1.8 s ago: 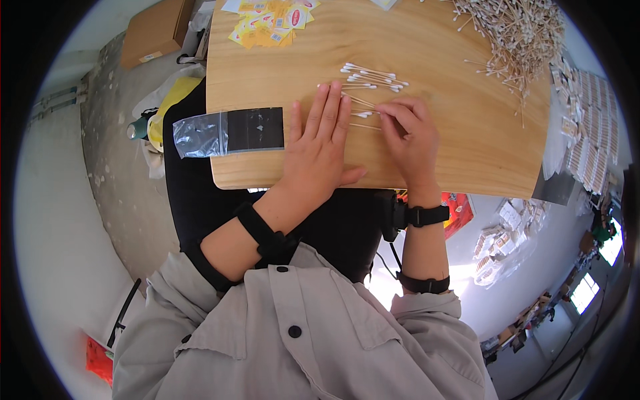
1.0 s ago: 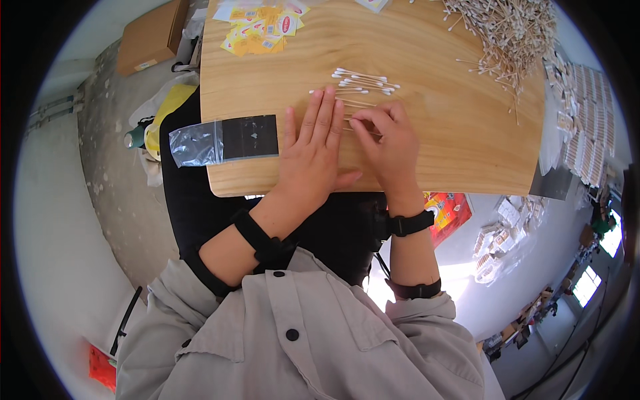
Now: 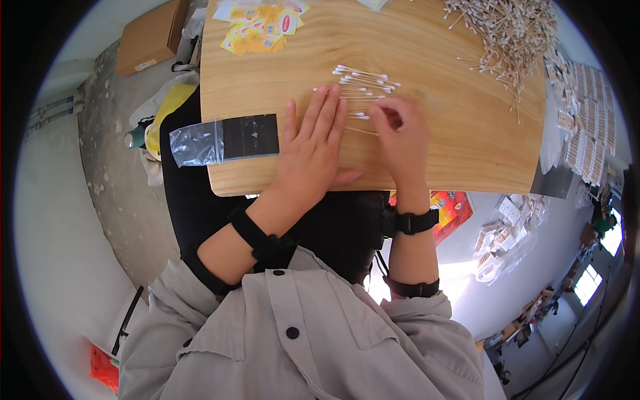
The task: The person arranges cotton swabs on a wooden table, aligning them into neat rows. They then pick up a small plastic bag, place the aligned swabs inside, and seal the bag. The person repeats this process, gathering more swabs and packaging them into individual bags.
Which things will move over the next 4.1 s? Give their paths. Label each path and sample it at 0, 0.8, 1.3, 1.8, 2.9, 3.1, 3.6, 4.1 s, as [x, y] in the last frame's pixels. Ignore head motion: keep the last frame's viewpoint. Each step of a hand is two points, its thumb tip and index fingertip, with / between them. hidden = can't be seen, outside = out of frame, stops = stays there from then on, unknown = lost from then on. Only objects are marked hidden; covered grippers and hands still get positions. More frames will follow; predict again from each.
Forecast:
bunch of cotton swabs: [356, 100] [362, 107] [360, 107] [359, 108] [348, 110] stops
left hand: [353, 173]/[343, 99] [364, 173]/[361, 103] [362, 144]/[354, 68] [360, 144]/[354, 70] [351, 154]/[327, 83] [348, 151]/[322, 80] [347, 159]/[325, 86] [345, 155]/[335, 85]
right hand: [375, 108]/[378, 105] [381, 103]/[380, 97] [383, 85]/[386, 74] [382, 80]/[386, 77] [402, 99]/[391, 71] [422, 104]/[405, 75] [371, 108]/[390, 83] [396, 95]/[384, 72]

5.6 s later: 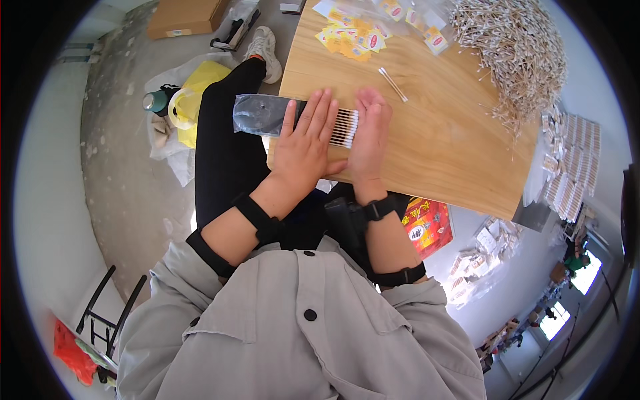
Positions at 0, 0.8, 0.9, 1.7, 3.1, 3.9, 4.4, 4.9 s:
bunch of cotton swabs: [340, 127] [324, 124] [323, 124] [339, 127] [316, 121] [291, 118] [292, 120] [299, 120]
small clear plastic bag: [258, 114] [258, 114] [258, 114] [258, 114] [236, 112] [272, 112] stops
left hand: [343, 162]/[331, 102] [306, 138]/[301, 95] [308, 141]/[305, 97] [341, 174]/[332, 115] [287, 115]/[279, 115] [277, 106]/[264, 93] [272, 104]/[272, 100] [273, 104]/[274, 102]
right hand: [378, 104]/[368, 89] [353, 105]/[356, 79] [353, 105]/[356, 79] [354, 107]/[375, 79] [344, 99]/[347, 77] [314, 95]/[319, 71] [319, 95]/[324, 72] [336, 109]/[342, 93]

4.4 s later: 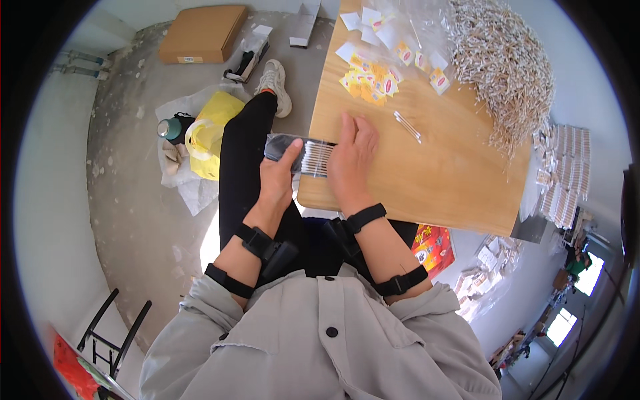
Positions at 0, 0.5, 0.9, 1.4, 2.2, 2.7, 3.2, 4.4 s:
bunch of cotton swabs: hidden hidden hidden hidden [493, 141] [466, 131] [425, 133] [408, 140]
flat black card: [318, 160] [332, 160] [330, 161] [362, 159] stops
left hand: [298, 142]/[296, 139] [299, 143]/[298, 140] [296, 144]/[291, 140] outside [528, 368]/[549, 364] [531, 337]/[540, 336] [390, 173]/[397, 133] [395, 189]/[405, 145]
right hand: [341, 136]/[346, 115] [358, 150]/[362, 134] [340, 150]/[352, 132] [423, 156]/[436, 146] [484, 138]/[495, 141] [463, 139]/[466, 136] [428, 141]/[436, 132] [413, 135]/[415, 127]

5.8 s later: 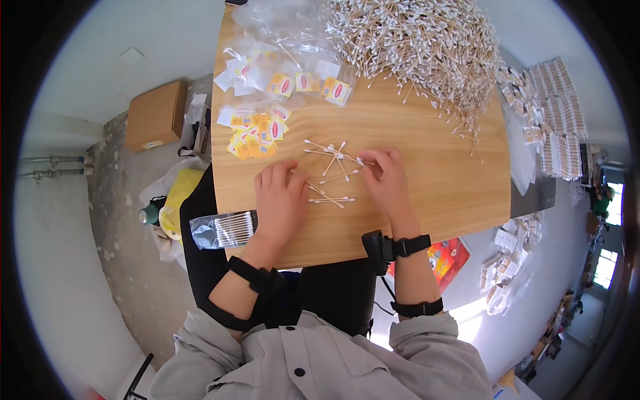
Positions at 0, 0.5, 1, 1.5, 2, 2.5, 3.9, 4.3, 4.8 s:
bunch of cotton swabs: [333, 170] [337, 174] [337, 172] [336, 172] [334, 179] [334, 179] [340, 178] [341, 185] [339, 194]
left hand: [303, 185]/[306, 172] [311, 176]/[317, 157] [309, 172]/[308, 165] [306, 165]/[304, 161] [295, 176]/[293, 172] [303, 170]/[303, 162] [340, 217]/[317, 164] [352, 234]/[339, 183] [347, 243]/[341, 198]
right hand: [362, 169]/[362, 156] [369, 174]/[370, 167] [359, 170]/[360, 165] [348, 143]/[343, 137] [357, 157]/[353, 152] [356, 171]/[358, 156] [361, 183]/[360, 170] [369, 158]/[369, 148] [347, 176]/[348, 172]

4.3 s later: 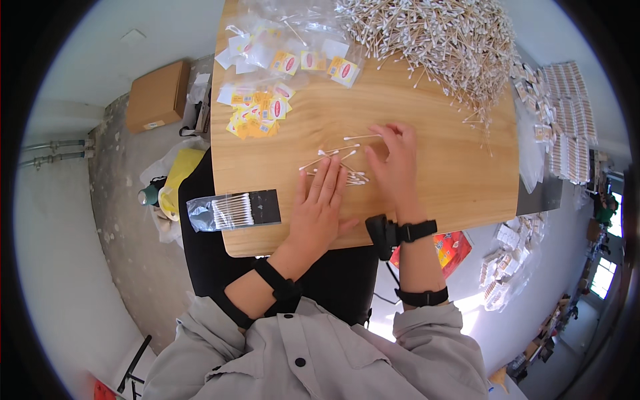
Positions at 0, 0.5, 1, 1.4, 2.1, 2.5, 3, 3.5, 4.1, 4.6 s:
bunch of cotton swabs: [345, 168] [343, 177] [337, 181] [334, 186] [332, 185] [345, 186] [345, 185] [341, 182] [341, 181] [350, 178]
left hand: [354, 219]/[343, 166] [348, 229]/[344, 181] [338, 216]/[323, 154] [337, 223]/[325, 168] [323, 220]/[305, 161] [340, 225]/[335, 169] [343, 231]/[334, 171] [343, 257]/[337, 200] [324, 262]/[334, 208] [353, 224]/[338, 157]
right hand: [375, 141]/[376, 131] [352, 159]/[353, 155] [352, 167]/[358, 153] [345, 172]/[348, 159] [347, 170]/[350, 163] [377, 177]/[385, 168] [348, 208]/[349, 199] [355, 195]/[359, 190] [359, 188]/[362, 181] [378, 179]/[381, 170]

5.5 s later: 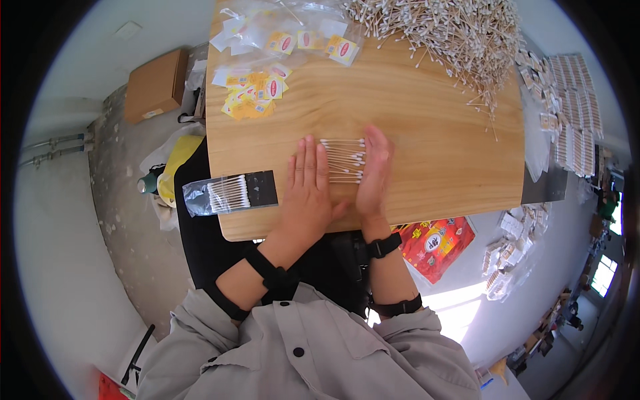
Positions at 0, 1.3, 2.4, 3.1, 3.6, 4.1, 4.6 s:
bunch of cotton swabs: [343, 161] [333, 168] [279, 187] [238, 197] stops
small yellow paper label: hidden hidden [278, 87] [284, 86] [294, 97] [260, 158] [231, 214]
left hand: [343, 203]/[317, 143] [335, 204]/[294, 143] [307, 218]/[271, 164] [217, 213]/[184, 177] [211, 215]/[195, 189] [198, 205]/[178, 187] [234, 212]/[234, 209]
right hand: [383, 152]/[371, 128] [392, 154]/[378, 131] [316, 143]/[320, 129] [282, 95]/[300, 80] [298, 97]/[310, 87] [275, 149]/[278, 143] [244, 205]/[247, 201]

